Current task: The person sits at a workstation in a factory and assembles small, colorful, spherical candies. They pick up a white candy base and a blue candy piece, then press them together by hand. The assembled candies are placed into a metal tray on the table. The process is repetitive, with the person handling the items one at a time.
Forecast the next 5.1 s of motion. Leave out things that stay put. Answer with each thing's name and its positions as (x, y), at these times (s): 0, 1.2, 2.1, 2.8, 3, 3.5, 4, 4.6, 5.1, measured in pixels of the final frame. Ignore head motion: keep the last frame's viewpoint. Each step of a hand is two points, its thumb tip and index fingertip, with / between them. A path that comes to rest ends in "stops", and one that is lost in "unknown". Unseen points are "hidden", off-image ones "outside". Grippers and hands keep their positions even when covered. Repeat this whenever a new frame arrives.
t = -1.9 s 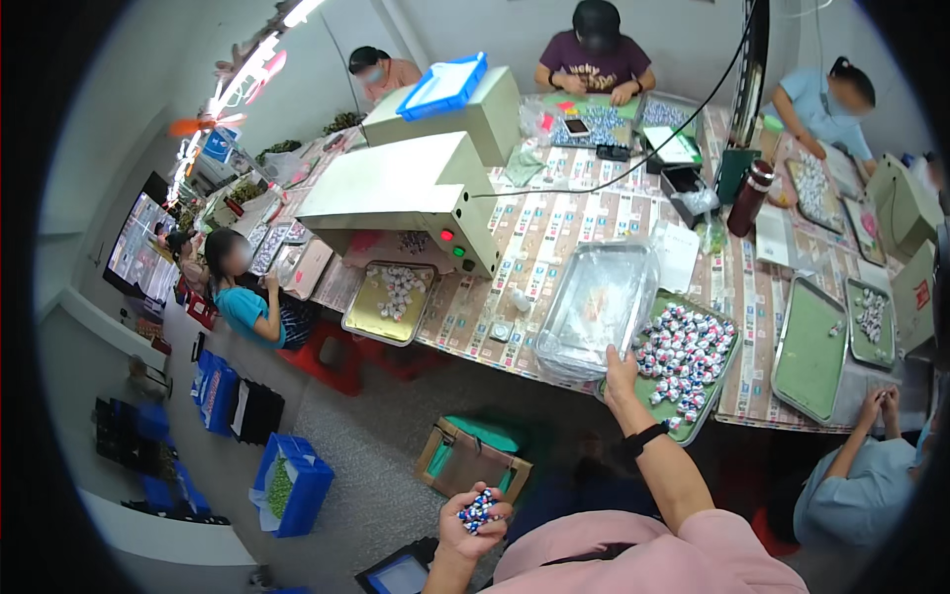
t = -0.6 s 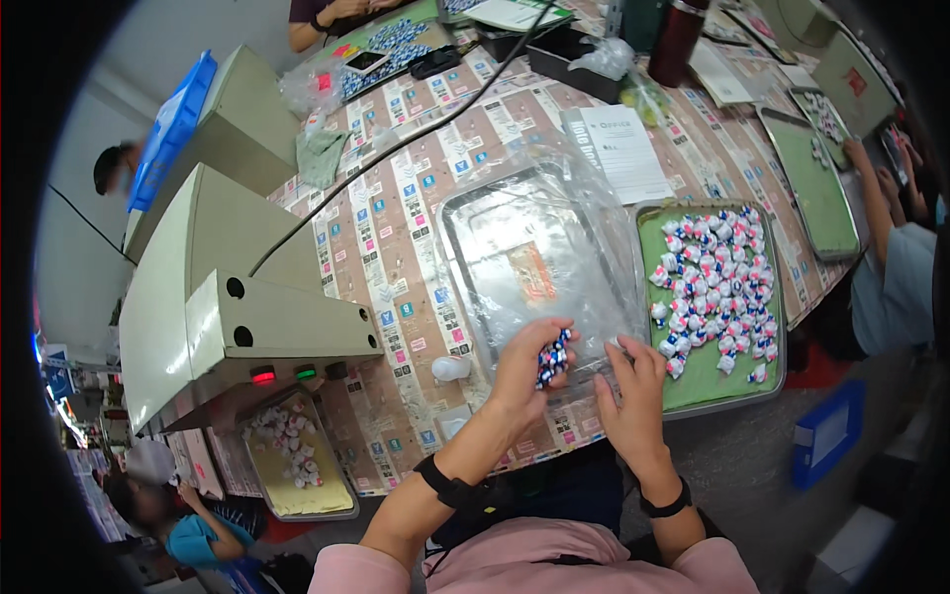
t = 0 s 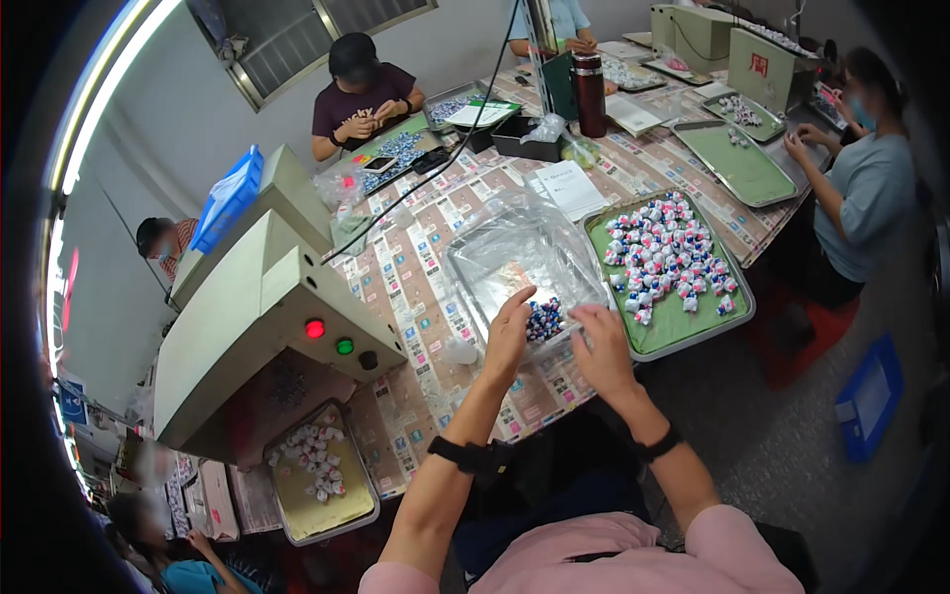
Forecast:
blue candy piece: hidden (564, 356) (514, 409) (505, 409) (498, 407) (487, 399) (482, 410) (479, 453) (479, 459)
white and pink candy base: hidden hidden hidden (387, 466) (416, 470) (450, 481) (467, 459) (474, 458) (475, 464)
white and pink candy base: hidden hidden hidden (391, 485) (408, 480) (435, 490) (452, 474) (456, 475) (459, 478)
left hand: (526, 306)/(535, 290) (350, 472)/(338, 456) (347, 465)/(346, 443) (379, 467)/(391, 458) (414, 477)/(414, 461) (446, 483)/(451, 470) (459, 464)/(470, 448) (473, 469)/(472, 449) (481, 473)/(480, 453)
right hand: (577, 335)/(575, 315) (568, 349)/(560, 349) (520, 404)/(515, 399) (509, 411)/(505, 401) (504, 409)/(502, 401) (494, 399)/(489, 394) (489, 412)/(487, 404) (484, 454)/(481, 446) (486, 459)/(483, 454)

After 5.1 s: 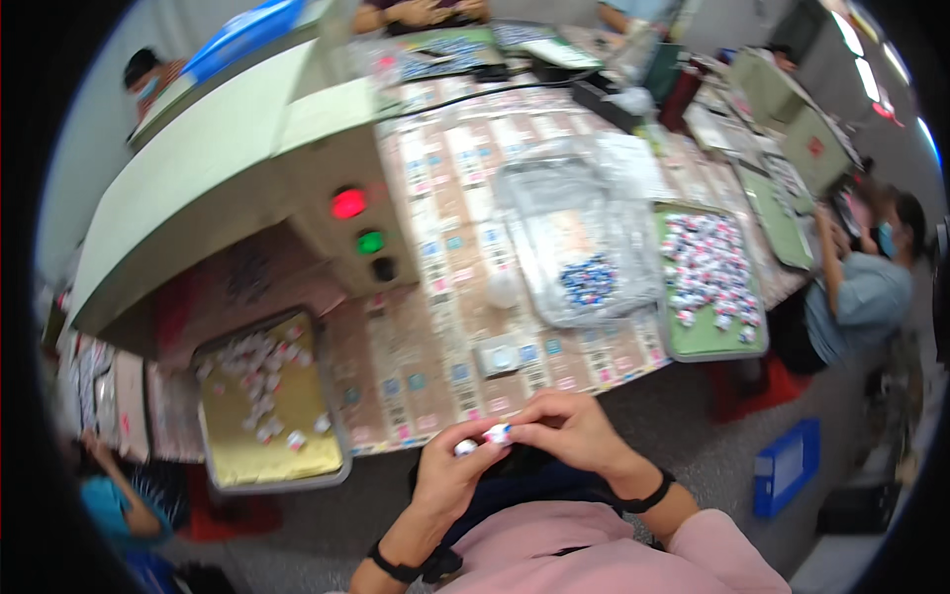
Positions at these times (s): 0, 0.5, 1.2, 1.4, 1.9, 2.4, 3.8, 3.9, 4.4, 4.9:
blue candy piece: (506, 431) (699, 342) hidden hidden hidden hidden hidden hidden hidden hidden
white and pink candy base: (496, 435) (691, 340) (697, 333) (697, 333) (697, 333) (697, 333) (697, 333) (697, 333) (697, 333) hidden
white and pink candy base: (465, 447) (467, 452) (459, 460) (470, 451) (477, 432) (482, 432) (490, 426) (490, 429) (597, 367) hidden
blue candy piece: hidden hidden (591, 293) (602, 305) (541, 376) (519, 357) (501, 426) (501, 429) (610, 364) hidden
left hand: (497, 446)/(494, 420) (466, 452)/(470, 433) (443, 455)/(461, 441) (454, 448)/(469, 428) (462, 433)/(481, 410) (471, 438)/(483, 417) (485, 434)/(488, 417) (485, 436)/(488, 422) (472, 448)/(457, 411) (303, 458)/(265, 427)
right hand: (516, 433)/(511, 426) (703, 342)/(708, 337) (601, 300)/(597, 290) (613, 300)/(600, 296) (550, 372)/(538, 368) (529, 360)/(526, 350) (509, 430)/(505, 419) (507, 433)/(506, 423) (616, 368)/(615, 358) (741, 334)/(743, 327)

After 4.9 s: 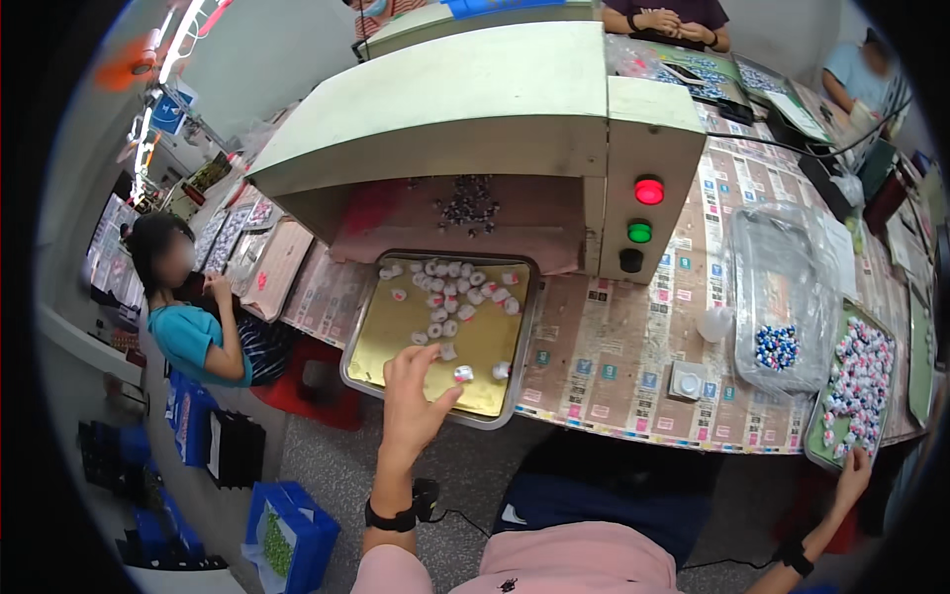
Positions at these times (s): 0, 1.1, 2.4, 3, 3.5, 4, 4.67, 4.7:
white and pink candy base: hidden (445, 360) (633, 434) (636, 437) (633, 432) (641, 429) (645, 442) (647, 442)
blue candy piece: hidden hidden (728, 402) (707, 394) (693, 381) (679, 413) (657, 446) (660, 446)
white and pink candy base: hidden (434, 378) (603, 438) (602, 441) (598, 437) (605, 437) (608, 445) (612, 444)
left hand: (456, 393)/(435, 350) (433, 350)/(450, 339) (624, 439)/(639, 420) (628, 439)/(641, 425) (623, 435)/(634, 421) (632, 434)/(643, 413) (641, 450)/(649, 432) (643, 451)/(650, 434)
right hand: (852, 454)/(856, 449) (774, 364)/(776, 356) (732, 411)/(727, 390) (707, 404)/(710, 386) (695, 385)/(695, 373) (682, 425)/(686, 408) (661, 455)/(664, 442) (661, 456)/(665, 443)

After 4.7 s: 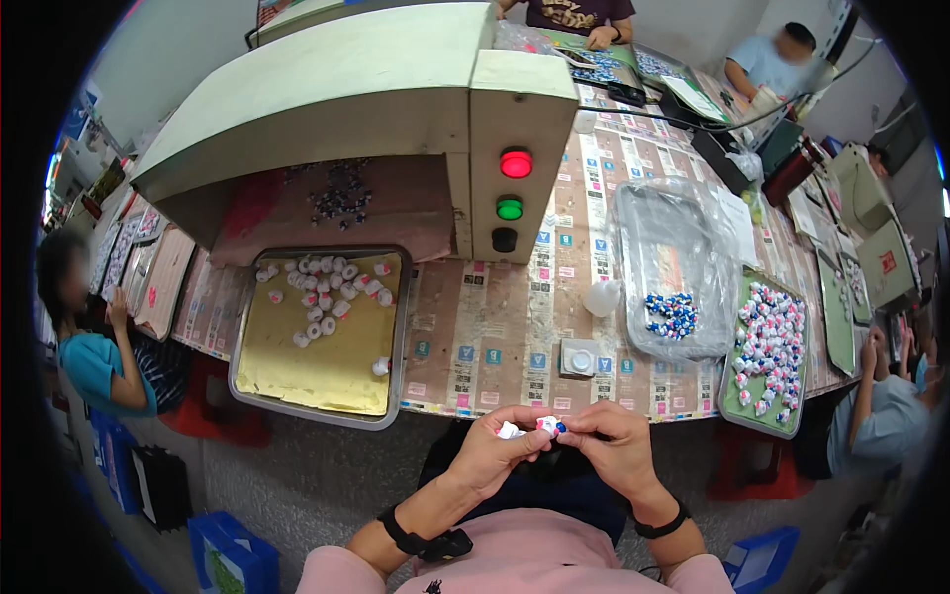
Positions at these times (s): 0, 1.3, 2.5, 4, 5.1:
white and pink candy base: (509, 431) (520, 431) (537, 427) (545, 422) (735, 392)
blue candy piece: hidden (649, 327) (599, 409) (562, 424) (741, 398)
left hand: (543, 435)/(547, 416) (510, 429)/(525, 418) (526, 430)/(540, 410) (532, 428)/(541, 409) (514, 445)/(521, 422)
right hand: (563, 438)/(564, 424) (660, 339)/(660, 328) (608, 411)/(597, 397) (571, 430)/(570, 410) (735, 404)/(741, 396)

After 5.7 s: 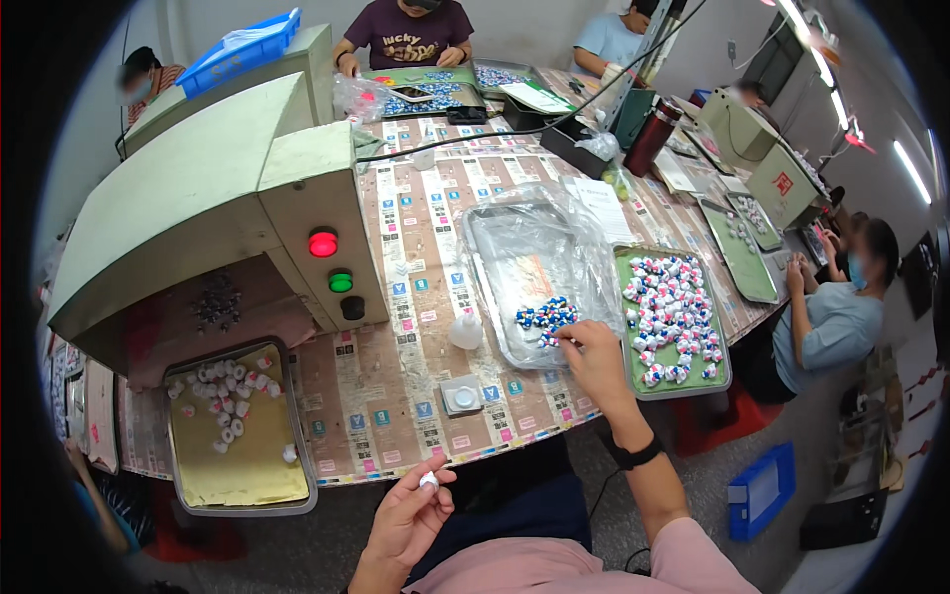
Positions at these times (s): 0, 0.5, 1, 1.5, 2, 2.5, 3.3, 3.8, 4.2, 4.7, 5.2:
white and pink candy base: (429, 481) (432, 479) (442, 465) (438, 469) (440, 465) (453, 466) (628, 361) hidden hidden hidden hidden
blue candy piece: (549, 340) (547, 339) (504, 407) (471, 394) (467, 411) (461, 469) (638, 361) hidden hidden hidden hidden
left hand: (429, 486)/(439, 459) (424, 481)/(437, 455) (431, 470)/(443, 446) (433, 477)/(438, 455) (437, 475)/(440, 453) (450, 477)/(450, 455) (379, 481)/(364, 454) (283, 464)/(237, 429) (270, 421)/(233, 387) (248, 424)/(241, 403) (262, 438)/(254, 416)
right hand: (566, 346)/(562, 339) (547, 345)/(546, 335) (508, 414)/(504, 400) (480, 398)/(474, 389) (478, 419)/(472, 407) (472, 472)/(462, 457) (638, 374)/(640, 365) (678, 352)/(678, 341) (623, 373)/(619, 363) (605, 380)/(603, 369) (546, 335)/(539, 328)

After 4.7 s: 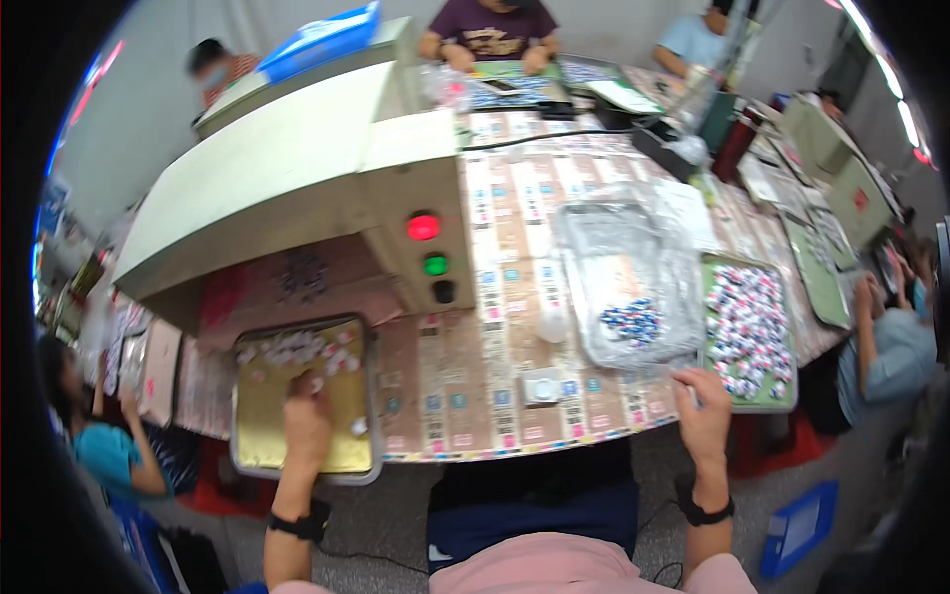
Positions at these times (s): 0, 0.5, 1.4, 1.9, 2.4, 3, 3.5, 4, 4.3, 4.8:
white and pink candy base: hidden hidden (484, 431) (497, 444) (500, 457) (510, 449) (518, 457) (549, 437) (722, 379) hidden
blue candy piece: hidden (624, 332) (585, 412) (569, 398) (552, 386) (534, 444) (531, 457) (561, 436) (730, 384) hidden
handful of white candy bases: (313, 385) (327, 396) (479, 475) (485, 485) (483, 496) (485, 489) (486, 490) (488, 482) (465, 470) (483, 477)
left hand: (320, 391)/(316, 371) (332, 406)/(328, 384) (474, 436)/(493, 419) (481, 443)/(503, 435) (488, 460)/(507, 446) (501, 456)/(512, 441) (515, 469)/(516, 451) (498, 454)/(510, 442) (451, 442)/(478, 436) (467, 450)/(493, 435)
right hand: (682, 389)/(682, 377) (631, 336)/(625, 329) (589, 420)/(586, 401) (573, 403)/(572, 393) (558, 391)/(555, 383) (541, 453)/(541, 437) (536, 464)/(534, 450) (572, 442)/(573, 431) (719, 385)/(725, 380) (689, 373)/(689, 361)

